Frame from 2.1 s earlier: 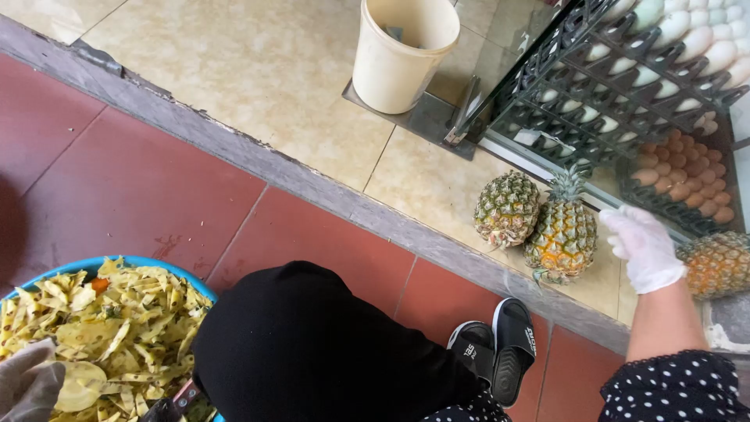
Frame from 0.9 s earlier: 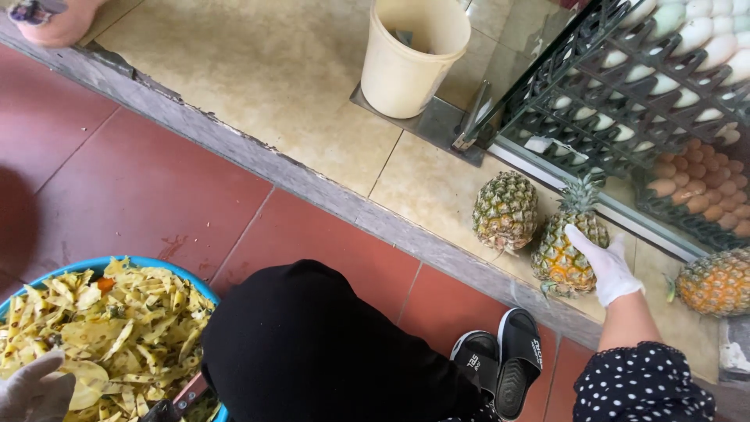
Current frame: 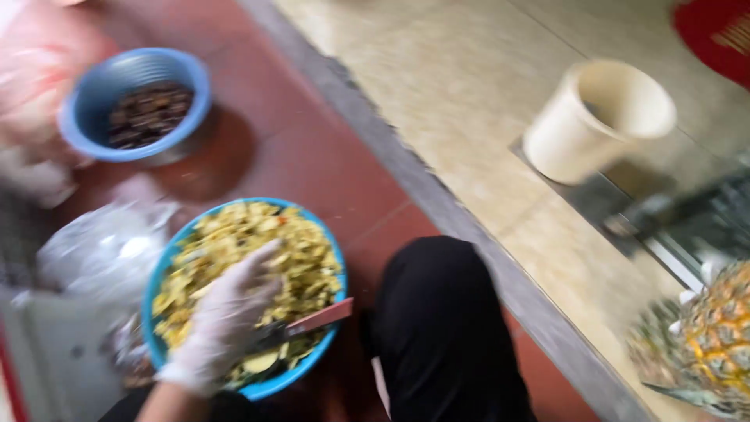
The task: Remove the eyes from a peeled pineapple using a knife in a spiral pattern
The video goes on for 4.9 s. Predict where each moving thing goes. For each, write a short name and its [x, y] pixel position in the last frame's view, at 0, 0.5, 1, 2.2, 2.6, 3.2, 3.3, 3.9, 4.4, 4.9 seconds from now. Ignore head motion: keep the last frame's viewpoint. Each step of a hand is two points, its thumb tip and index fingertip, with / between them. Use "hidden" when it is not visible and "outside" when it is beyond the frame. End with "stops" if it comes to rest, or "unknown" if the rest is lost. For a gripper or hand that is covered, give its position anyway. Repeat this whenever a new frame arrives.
pineapple with leafy crown: [712, 334] [403, 181] [357, 203] [139, 337] [185, 345] [135, 370] [135, 370] [249, 340] [257, 338] [256, 332]
long knife with reddish handle: [287, 329] [287, 329] [287, 329] [287, 329] [277, 305] [246, 277] [249, 260] [270, 294] [270, 284] [259, 281]
left hand: [281, 281]/[275, 248] [272, 276]/[250, 219] [233, 277]/[244, 235] [199, 319]/[201, 274] [145, 386]/[138, 353] [131, 355]/[118, 326] [131, 359]/[116, 330] [250, 339]/[186, 330] [261, 328]/[203, 328] [256, 323]/[203, 327]
right hand: [630, 277]/[605, 259] [513, 215]/[492, 202] [442, 189]/[420, 177] [277, 242]/[275, 242] [315, 300]/[270, 285] [268, 260]/[273, 304] [273, 254]/[279, 292] [302, 297]/[322, 279] [287, 284]/[325, 267] [269, 282]/[303, 262]

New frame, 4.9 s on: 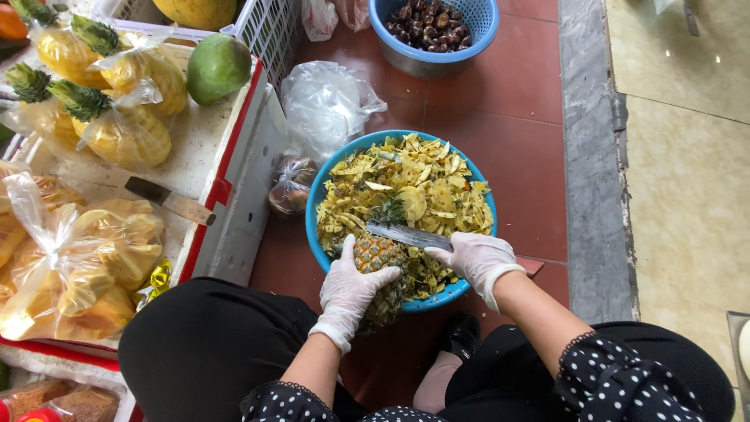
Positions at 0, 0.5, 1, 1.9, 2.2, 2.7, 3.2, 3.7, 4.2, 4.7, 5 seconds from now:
pineapple with leafy crown: [380, 272] [385, 278] [400, 287] [396, 275] [401, 269] [401, 290] [402, 286] [397, 279] [386, 267] stops
long knife with reddish handle: [431, 243] [408, 226] [420, 249] [408, 270] [398, 249] [404, 244] [398, 236] [376, 250] [376, 245] [387, 249] [370, 233]
left hand: [400, 269]/[352, 235] [405, 276]/[352, 237] [419, 277]/[374, 239] [420, 290]/[371, 237] [423, 290]/[378, 234] [418, 269]/[374, 234] [420, 274]/[390, 244] [415, 282]/[376, 237] [411, 280]/[363, 232] stops
right hand: [428, 248]/[457, 254] [425, 239]/[429, 228] [450, 257]/[481, 269] [452, 261]/[482, 279] [446, 249]/[470, 261] [457, 247]/[486, 277] [441, 243]/[470, 260] [456, 241]/[482, 280] [434, 251]/[466, 267] [446, 262]/[465, 266] [420, 244]/[451, 256]

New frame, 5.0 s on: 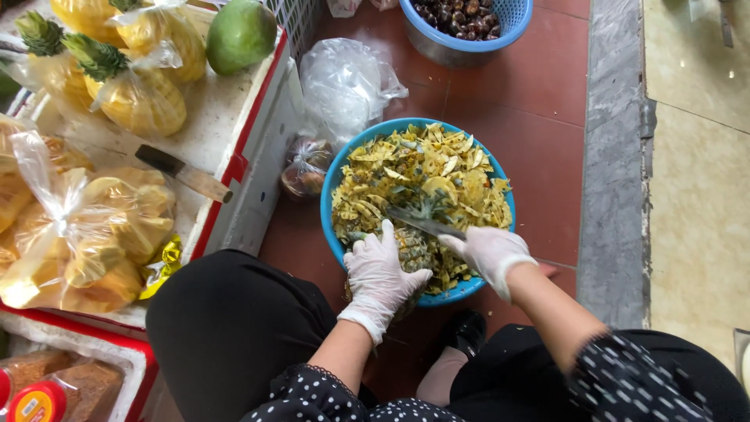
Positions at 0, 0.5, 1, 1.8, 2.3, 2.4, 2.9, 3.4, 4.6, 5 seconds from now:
pineapple with leafy crown: [405, 258] [404, 282] [418, 287] [393, 261] [401, 257] [406, 259] [401, 257] [393, 250] [385, 256] [383, 255]
long knife with reddish handle: [438, 230] [444, 253] [469, 255] [448, 248] [443, 229] [437, 218] [462, 231] [439, 221] [492, 235] [453, 241]
left hand: [430, 276]/[385, 223] [418, 258]/[374, 219] [442, 278]/[400, 238] [422, 280]/[385, 213] [423, 279]/[385, 212] [426, 289]/[395, 218] [423, 286]/[390, 217] [410, 274]/[374, 209] [397, 275]/[362, 211] [396, 278]/[362, 212]
right hand: [443, 239]/[471, 254] [460, 264]/[480, 296] [476, 262]/[503, 278] [465, 251]/[485, 279] [440, 233]/[472, 250] [438, 219]/[472, 242] [474, 238]/[498, 284] [450, 228]/[465, 270] [509, 240]/[508, 299] [463, 241]/[460, 291]

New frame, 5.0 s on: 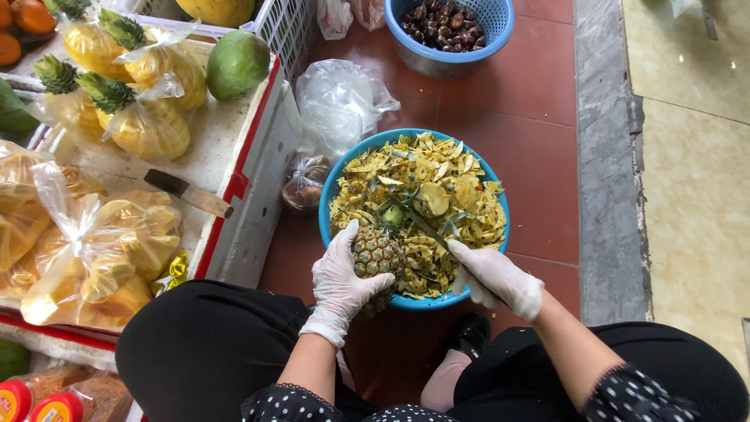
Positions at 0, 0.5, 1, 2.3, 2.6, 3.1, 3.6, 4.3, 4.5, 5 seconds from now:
pineapple with leafy crown: [376, 260] [387, 262] [420, 233] [396, 234] [386, 215] [381, 210] [380, 204] [381, 208] stops
long knife with reddish handle: [443, 243] [428, 195] [496, 139] [476, 210] [462, 236] [423, 250] [419, 243] [420, 214] [418, 237] [405, 222]
left hand: [390, 282]/[354, 220] [401, 296]/[375, 224] [432, 272]/[416, 211] [399, 256]/[393, 258] [386, 251]/[333, 205] [384, 243]/[336, 197] [382, 235]/[337, 195] [381, 245]/[340, 200] stops
right hand: [451, 242]/[453, 291] [422, 205]/[417, 226] [440, 186]/[452, 167] [482, 238]/[449, 260] [460, 248]/[436, 265] [427, 264]/[454, 281] [418, 251]/[449, 265] [415, 217]/[433, 268] [421, 241]/[447, 268] [413, 222]/[432, 252]

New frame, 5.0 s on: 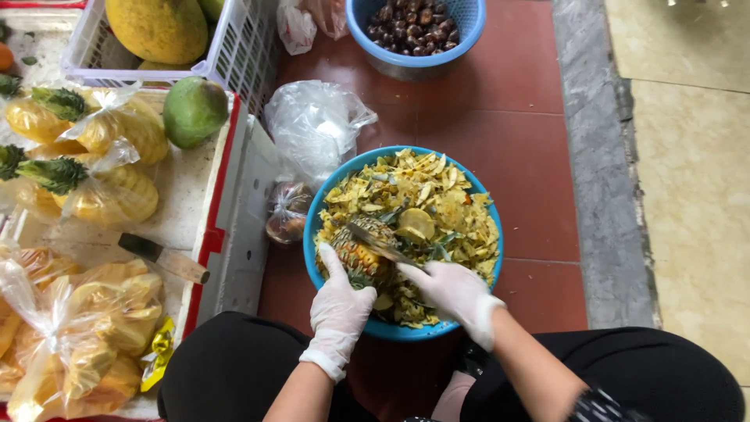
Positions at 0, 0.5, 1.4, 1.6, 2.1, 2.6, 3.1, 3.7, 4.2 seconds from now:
pineapple with leafy crown: [364, 250] [355, 262] [354, 261] [357, 260] [355, 260] [352, 257] [361, 248] [357, 255] [356, 257]
long knife with reddish handle: [393, 254] [396, 248] [388, 250] [388, 243] [376, 229] [392, 262] [407, 282] [405, 269] [402, 251]
left hand: [368, 292]/[322, 247] [358, 312]/[313, 255] [361, 308]/[316, 251] [361, 306]/[316, 250] [356, 313]/[312, 255] [357, 292]/[339, 271] [367, 292]/[312, 262] [363, 297]/[316, 265] [359, 301]/[311, 266]
right hand: [400, 256]/[425, 281] [404, 257]/[423, 306] [395, 266]/[414, 272] [386, 254]/[417, 272] [407, 254]/[393, 255] [407, 275]/[427, 298] [411, 300]/[446, 297] [405, 277]/[438, 291] [395, 257]/[427, 282]

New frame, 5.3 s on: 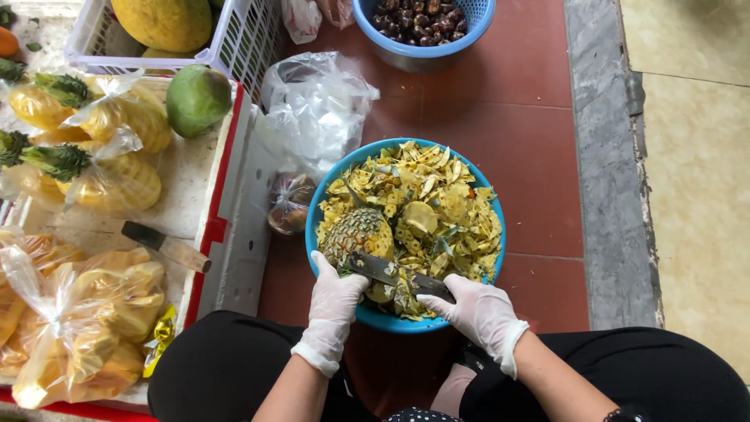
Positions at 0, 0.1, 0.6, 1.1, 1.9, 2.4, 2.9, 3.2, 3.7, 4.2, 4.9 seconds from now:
long knife with reddish handle: [410, 280] [409, 278] [381, 241] [392, 227] [403, 278] [387, 231] [376, 228] [396, 239] [415, 235] [406, 279] [405, 268]
right hand: [424, 299]/[453, 300] [422, 298]/[453, 298] [387, 254]/[414, 264] [392, 236]/[424, 260] [414, 292]/[436, 304] [397, 246]/[421, 277] [384, 239]/[413, 260] [428, 260]/[407, 254] [409, 221]/[404, 282] [420, 298]/[450, 301] [412, 280]/[431, 302]

